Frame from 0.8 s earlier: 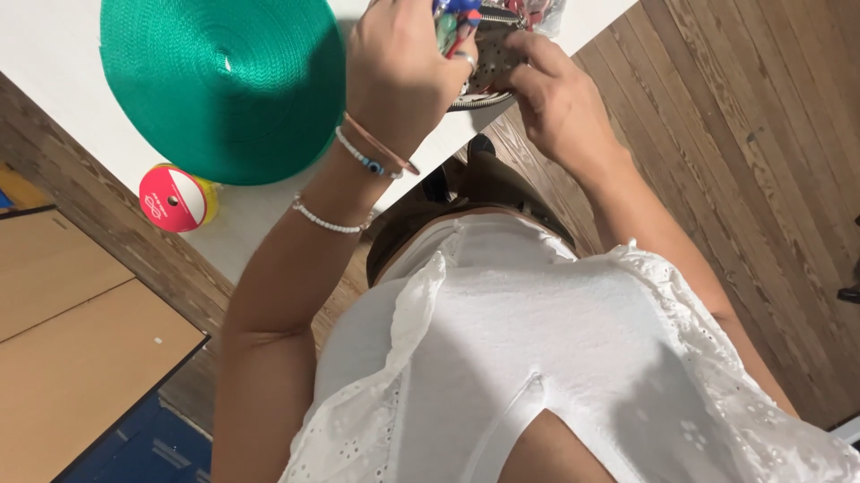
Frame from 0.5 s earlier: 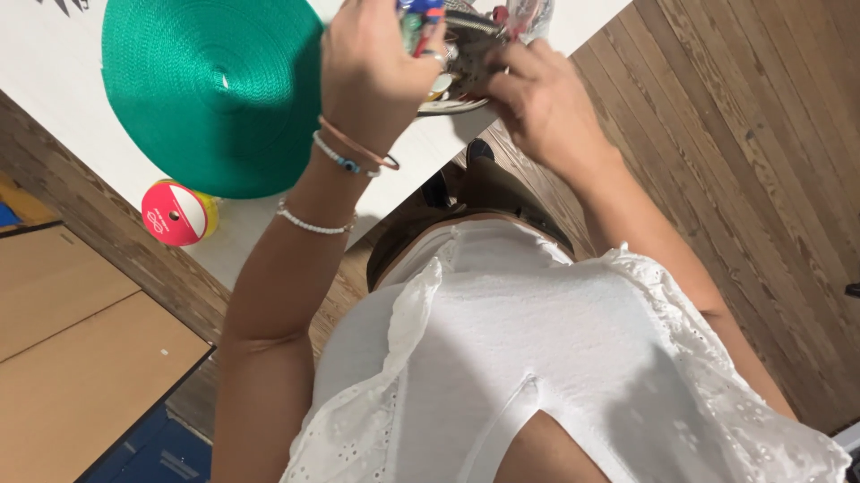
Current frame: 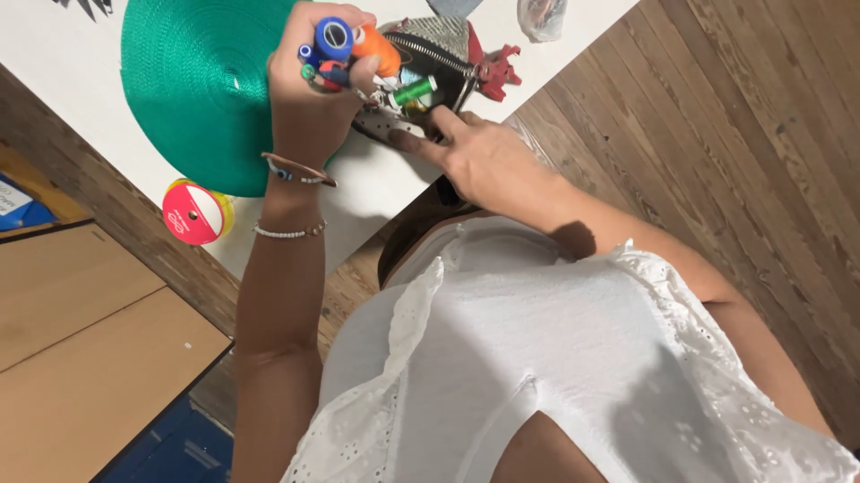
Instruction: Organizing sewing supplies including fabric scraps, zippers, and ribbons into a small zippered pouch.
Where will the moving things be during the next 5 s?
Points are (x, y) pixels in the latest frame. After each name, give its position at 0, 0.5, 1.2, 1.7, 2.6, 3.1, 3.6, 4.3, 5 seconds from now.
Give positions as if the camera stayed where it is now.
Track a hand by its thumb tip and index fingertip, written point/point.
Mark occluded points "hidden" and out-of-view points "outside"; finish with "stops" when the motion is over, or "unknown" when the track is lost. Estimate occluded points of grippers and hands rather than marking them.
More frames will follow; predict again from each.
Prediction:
snakeskin-pattern zippered pouch with red trim: (423, 83) (416, 93) (428, 74) (409, 84) (403, 88) (447, 66) (447, 72) (445, 62) (404, 62)
bunch of pens and orange thread: (339, 54) (331, 58) (445, 75) (395, 82) (377, 91) hidden hidden hidden hidden
small clear plastic bag of notions: (540, 16) (540, 16) (540, 16) outside (411, 72) hidden hidden hidden hidden
left hand: (377, 53)/(362, 24) (352, 62)/(350, 28) (429, 92)/(422, 66) (343, 59)/(374, 53) (376, 115)/(360, 76) (401, 99)/(401, 68) (429, 61)/(421, 83) (473, 119)/(461, 73) (366, 38)/(351, 35)
right hand: (474, 147)/(401, 129) (422, 154)/(383, 144) (490, 118)/(465, 92) outside (430, 105)/(443, 75) outside outside/(451, 3) outside/(453, 1) outside

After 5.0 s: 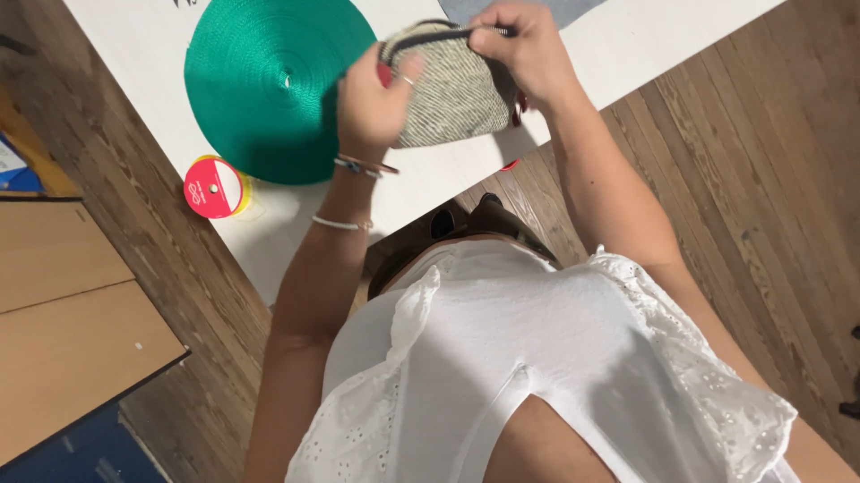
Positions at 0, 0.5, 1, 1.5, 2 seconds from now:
snakeskin-pattern zippered pouch with red trim: (450, 89) (434, 52) (426, 110) (454, 108) (442, 82)
left hand: (426, 60)/(411, 59) (352, 29)/(395, 21) (350, 47)/(417, 42) (405, 114)/(411, 96) (362, 62)/(385, 62)
right hand: (469, 36)/(468, 34) (528, 16)/outside outside/(569, 11) (574, 4)/(578, 12) (568, 31)/(574, 16)

